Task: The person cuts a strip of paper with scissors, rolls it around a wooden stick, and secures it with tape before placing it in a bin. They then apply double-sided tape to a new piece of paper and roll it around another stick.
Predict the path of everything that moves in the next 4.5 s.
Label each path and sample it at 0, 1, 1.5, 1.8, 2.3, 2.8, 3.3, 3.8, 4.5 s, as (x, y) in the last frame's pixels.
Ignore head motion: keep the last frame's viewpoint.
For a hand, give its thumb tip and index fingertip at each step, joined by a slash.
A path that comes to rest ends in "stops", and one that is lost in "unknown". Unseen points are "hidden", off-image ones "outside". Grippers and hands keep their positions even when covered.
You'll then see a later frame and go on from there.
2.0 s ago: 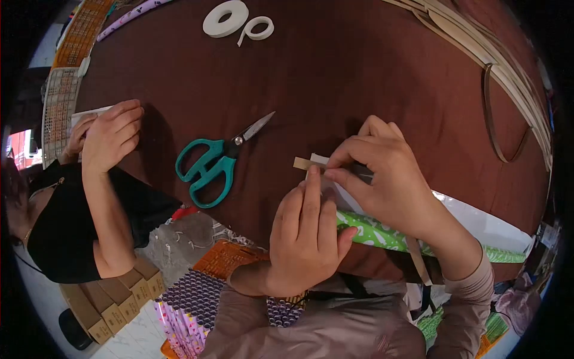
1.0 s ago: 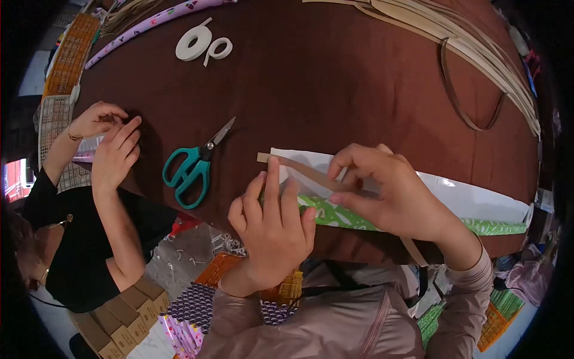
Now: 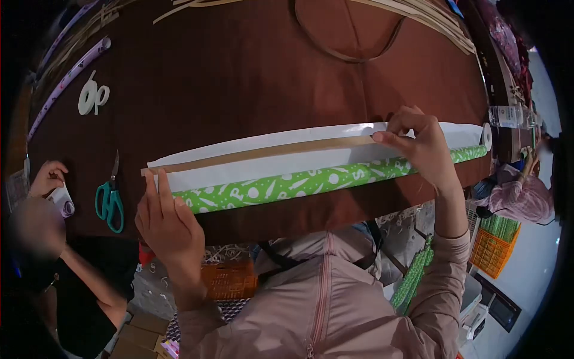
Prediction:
green patterned wrapping paper: (309, 167) (291, 169) (286, 162) (303, 169) (330, 167) (331, 166) (320, 166) (352, 164) (374, 157)
flat tan strip: (309, 145) (270, 137) (247, 187) (287, 143) (329, 134) (334, 134) (314, 138) (343, 134) (360, 133)
left hand: (174, 200)/(161, 171) (176, 200)/(158, 172) (179, 201)/(158, 171) (180, 203)/(162, 170) (172, 197)/(164, 168) (172, 198)/(164, 168) (189, 198)/(181, 168) (294, 183)/(277, 145) (353, 173)/(336, 136)
right hand: (375, 138)/(388, 139) (410, 105)/(426, 117) (467, 230)/(474, 208) (401, 124)/(420, 136) (369, 127)/(381, 140) (366, 128)/(379, 140) (368, 130)/(377, 138) (369, 131)/(379, 133) (386, 138)/(392, 135)

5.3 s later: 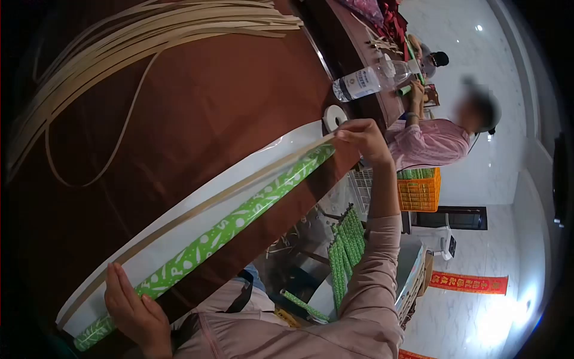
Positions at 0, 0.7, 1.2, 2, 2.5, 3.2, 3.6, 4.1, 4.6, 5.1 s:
green patterned wrapping paper: (211, 229) (223, 216) (224, 212) (162, 262) (157, 297) (197, 275) (209, 258) (209, 257) (220, 247) (223, 245)
flat tan strip: (199, 208) (215, 190) (215, 189) (147, 244) (142, 298) (350, 193) (344, 181) (348, 179) (344, 173) (344, 174)
left hand: (138, 293)/(115, 266) (135, 290)/(114, 264) (135, 290)/(112, 264) (144, 292)/(117, 273) (152, 311)/(141, 308) (167, 300)/(155, 276) (156, 299)/(154, 272) (149, 298)/(150, 266) (149, 303)/(159, 262) (148, 302)/(158, 263)
right hand: (337, 134)/(334, 134) (313, 132)/(312, 130) (310, 133)/(312, 133) (225, 204)/(205, 183) (252, 251)/(232, 242) (233, 263)/(216, 258) (326, 209)/(318, 200) (314, 184)/(308, 188) (319, 185)/(307, 183) (334, 170)/(327, 173)

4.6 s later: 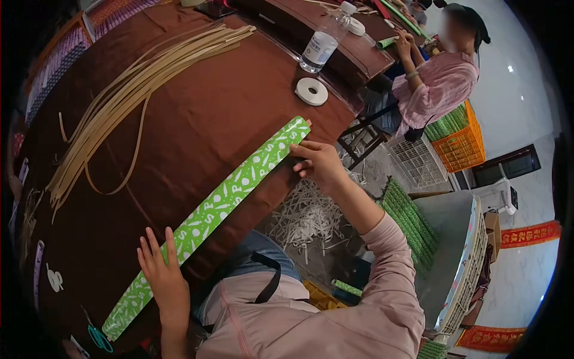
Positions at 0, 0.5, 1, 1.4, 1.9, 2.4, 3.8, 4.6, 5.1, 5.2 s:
green patterned wrapping paper: (212, 212) (214, 210) (212, 204) (216, 203) (212, 205) (205, 206) (205, 224) (203, 228) stops
flat tan strip: (309, 123) (310, 124) (310, 119) (310, 121) (309, 120) hidden (296, 140) stops
left hand: (163, 271)/(166, 230) (162, 270)/(166, 231) (160, 272)/(164, 229) (160, 270)/(164, 230) (159, 268)/(163, 229) (155, 266)/(160, 236) (157, 282)/(162, 258) stops
right hand: (296, 144)/(289, 147) (312, 129)/(309, 134) (318, 124)/(316, 127) (313, 127)/(313, 126) (309, 126)/(309, 131) (303, 121)/(302, 123) (308, 142)/(306, 144) (295, 162)/(290, 172) (272, 169)/(268, 178) (271, 169)/(268, 178)

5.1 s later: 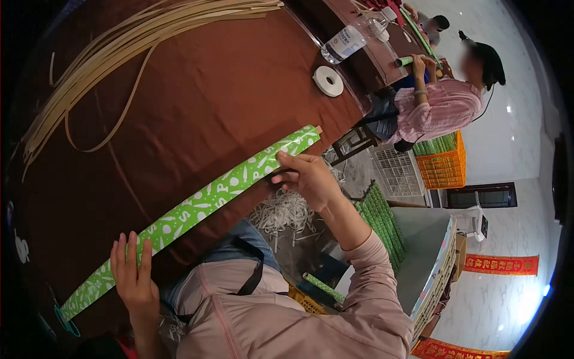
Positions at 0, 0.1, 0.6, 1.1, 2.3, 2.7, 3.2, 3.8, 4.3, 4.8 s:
green patterned wrapping paper: (194, 209) (193, 208) (189, 209) (186, 214) (187, 212) (184, 216) (170, 230) (192, 216) (180, 227) (197, 217)
left hand: (135, 263)/(145, 240) (135, 265)/(144, 239) (133, 265)/(141, 237) (135, 263)/(144, 240) (133, 265)/(142, 238) (132, 266)/(140, 240) (137, 269)/(143, 246) (185, 249)/(174, 209) (239, 196)/(251, 163) (242, 202)/(268, 176)
right hand: (283, 153)/(275, 161) (282, 152)/(275, 161) (298, 163)/(278, 161) (281, 155)/(262, 172) (291, 182)/(281, 172) (314, 147)/(306, 131) (311, 146)/(298, 138) (312, 147)/(297, 140) (312, 149)/(297, 142) (316, 150)/(317, 136)

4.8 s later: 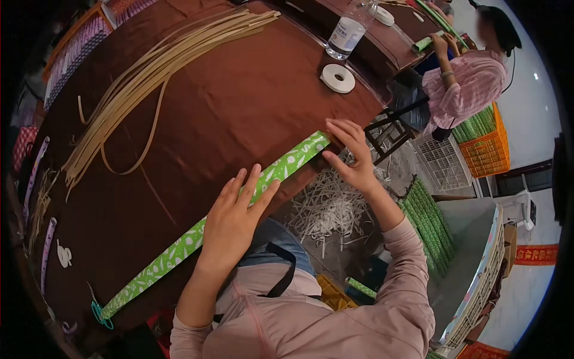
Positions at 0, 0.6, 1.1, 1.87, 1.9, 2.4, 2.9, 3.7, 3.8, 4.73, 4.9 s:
green patterned wrapping paper: (213, 223) (217, 218) (217, 219) (218, 219) (219, 218) (218, 215) (222, 214) (220, 214) (220, 215) (207, 245) (201, 241)
left hand: (254, 207)/(276, 181) (255, 206)/(278, 182) (255, 207)/(278, 182) (256, 191)/(245, 161) (256, 191)/(245, 161) unknown
right hand: (327, 150)/(325, 136) (331, 142)/(332, 141) (327, 140)/(326, 143) (325, 138)/(325, 142) (325, 138)/(325, 142) (323, 141)/(326, 144) (314, 164)/(330, 140) (288, 213)/(274, 176) (295, 206)/(285, 166) (291, 161)/(293, 136) (289, 148)/(287, 124)

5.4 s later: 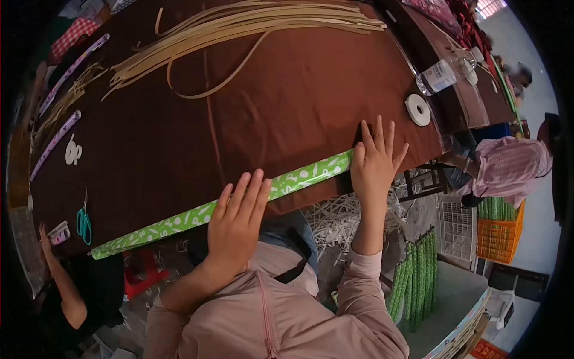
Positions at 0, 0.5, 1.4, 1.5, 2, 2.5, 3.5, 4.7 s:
green patterned wrapping paper: (242, 199) (252, 196) (256, 193) (256, 192) (263, 190) (273, 185) (203, 206) (185, 212)
flat tan strip: hidden hidden (392, 140) (392, 140) (391, 140) (391, 139) (356, 146) (341, 149)
left hand: (256, 211)/(267, 180) (235, 213)/(241, 190) (239, 215)/(248, 196) (239, 215)/(248, 196) unknown
right hand: (361, 143)/(366, 123) (352, 142)/(363, 118) (281, 228)/(265, 192) (279, 229)/(265, 190) (345, 191)/(364, 145) (307, 219)/(321, 162) (281, 189)/(262, 173) (248, 201)/(228, 174)

